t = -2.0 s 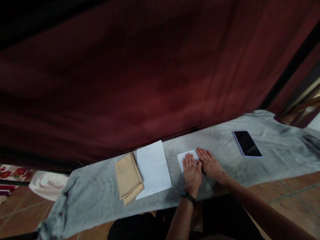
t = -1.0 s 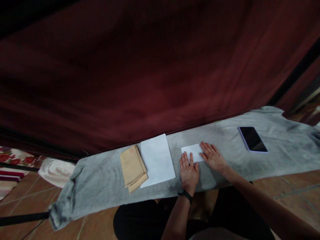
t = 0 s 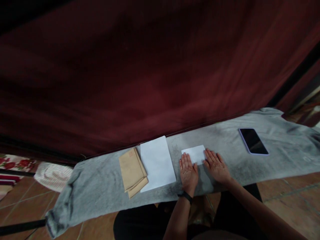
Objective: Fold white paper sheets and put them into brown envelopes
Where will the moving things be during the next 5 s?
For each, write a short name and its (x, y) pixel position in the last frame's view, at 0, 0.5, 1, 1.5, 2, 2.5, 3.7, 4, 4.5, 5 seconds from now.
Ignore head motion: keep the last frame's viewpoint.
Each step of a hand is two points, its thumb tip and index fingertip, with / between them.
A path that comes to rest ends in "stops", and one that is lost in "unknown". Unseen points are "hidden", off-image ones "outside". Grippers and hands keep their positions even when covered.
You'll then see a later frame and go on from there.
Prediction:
folded white paper: (194, 156) (194, 155) (196, 148) (197, 156) (195, 156) (195, 156) (194, 157) (195, 156) (201, 153) (195, 154)
left hand: (194, 165)/(188, 155) (194, 165)/(188, 154) (193, 159)/(188, 150) (190, 154)/(191, 153) (189, 159)/(186, 150) (195, 167)/(186, 157) unknown
right hand: (206, 162)/(205, 151) (207, 154)/(207, 152) (206, 149)/(203, 148) (199, 166)/(194, 160) (201, 164)/(198, 154) (204, 162)/(203, 151) (203, 161)/(203, 151) (202, 166)/(200, 154) (209, 154)/(203, 152) (209, 158)/(207, 151)

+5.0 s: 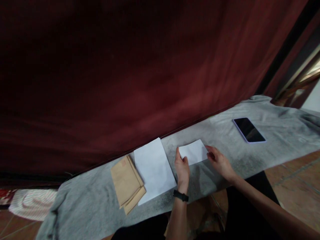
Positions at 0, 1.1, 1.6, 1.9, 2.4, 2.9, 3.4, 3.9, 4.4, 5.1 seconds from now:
right hand: (208, 155)/(205, 147) (200, 157)/(193, 151) (202, 157)/(196, 147) (204, 155)/(200, 145) (204, 155)/(200, 145) (205, 155)/(200, 144) (205, 162)/(200, 151) (205, 162)/(200, 151) (205, 161)/(200, 150) (203, 155)/(200, 145)

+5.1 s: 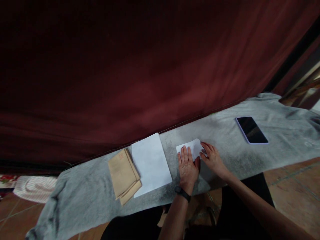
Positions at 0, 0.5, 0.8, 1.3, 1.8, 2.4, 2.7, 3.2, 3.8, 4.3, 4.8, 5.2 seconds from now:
folded white paper: (190, 151) (190, 151) (189, 151) (190, 152) (193, 154) (191, 147) (193, 144) (190, 149) stops
left hand: (197, 159)/(189, 148) (196, 160)/(189, 148) (194, 159)/(186, 148) (189, 160)/(181, 151) (190, 162)/(182, 151) (188, 159)/(189, 155) (182, 159)/(185, 150) (186, 168)/(186, 153) (191, 168)/(186, 155) (191, 156)/(185, 145) (188, 156)/(183, 146) (186, 157)/(179, 148)
right hand: (201, 153)/(199, 143) (200, 157)/(196, 146) (200, 157)/(197, 145) (201, 154)/(199, 143) (194, 147)/(192, 144) (199, 149)/(199, 150) (206, 140)/(200, 142) (203, 150)/(199, 143) (201, 164)/(197, 152) (203, 164)/(196, 155) (192, 155)/(187, 145) (199, 152)/(196, 141)

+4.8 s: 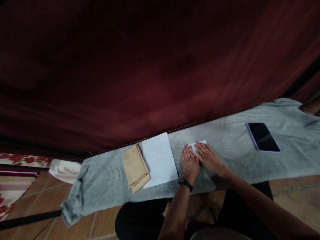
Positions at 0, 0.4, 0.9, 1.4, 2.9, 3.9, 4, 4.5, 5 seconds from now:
left hand: (194, 157)/(190, 147) (193, 158)/(186, 148) (209, 173)/(201, 158) (209, 175)/(202, 159) (191, 159)/(186, 149) (186, 152)/(185, 148) (185, 152)/(184, 146) (202, 166)/(195, 153) (195, 168)/(190, 157)
right hand: (198, 155)/(194, 146) (205, 154)/(203, 143) (205, 154)/(203, 143) (209, 169)/(203, 157) (209, 150)/(208, 143) (202, 163)/(197, 156) (202, 164)/(198, 156) (207, 165)/(202, 155) (202, 165)/(197, 155)

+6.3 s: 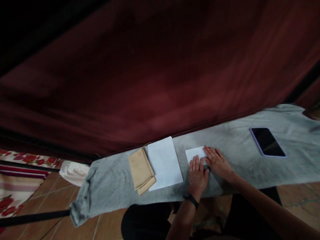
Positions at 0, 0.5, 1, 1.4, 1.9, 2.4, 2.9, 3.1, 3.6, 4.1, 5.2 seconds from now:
left hand: (204, 170)/(201, 158) (204, 176)/(198, 162) (206, 164)/(202, 154) (199, 163)/(196, 152) (210, 176)/(206, 162) (213, 179)/(205, 164) (213, 179)/(204, 164) (209, 177)/(198, 162) (207, 160)/(202, 150) (199, 161)/(194, 151) (198, 164)/(197, 151)
right hand: (207, 159)/(204, 149) (212, 176)/(204, 168) (212, 174)/(205, 164) (204, 162)/(198, 155) (208, 160)/(203, 150) (213, 173)/(208, 162) (213, 173)/(208, 161) (213, 173)/(207, 161) (213, 172)/(208, 161) (205, 158)/(200, 150) (216, 163)/(209, 162)

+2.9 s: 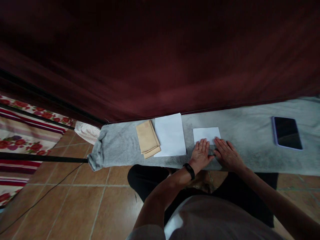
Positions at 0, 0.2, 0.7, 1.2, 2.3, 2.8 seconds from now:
left hand: (214, 157)/(208, 143) (211, 155)/(203, 141) (213, 140)/(210, 131) (204, 140)/(202, 130) (204, 142)/(206, 131) (213, 141)/(212, 132)
right hand: (216, 152)/(214, 141) (216, 152)/(213, 141) (216, 151)/(213, 141) (211, 139)/(208, 130) (221, 144)/(214, 142) (224, 142)/(216, 138)

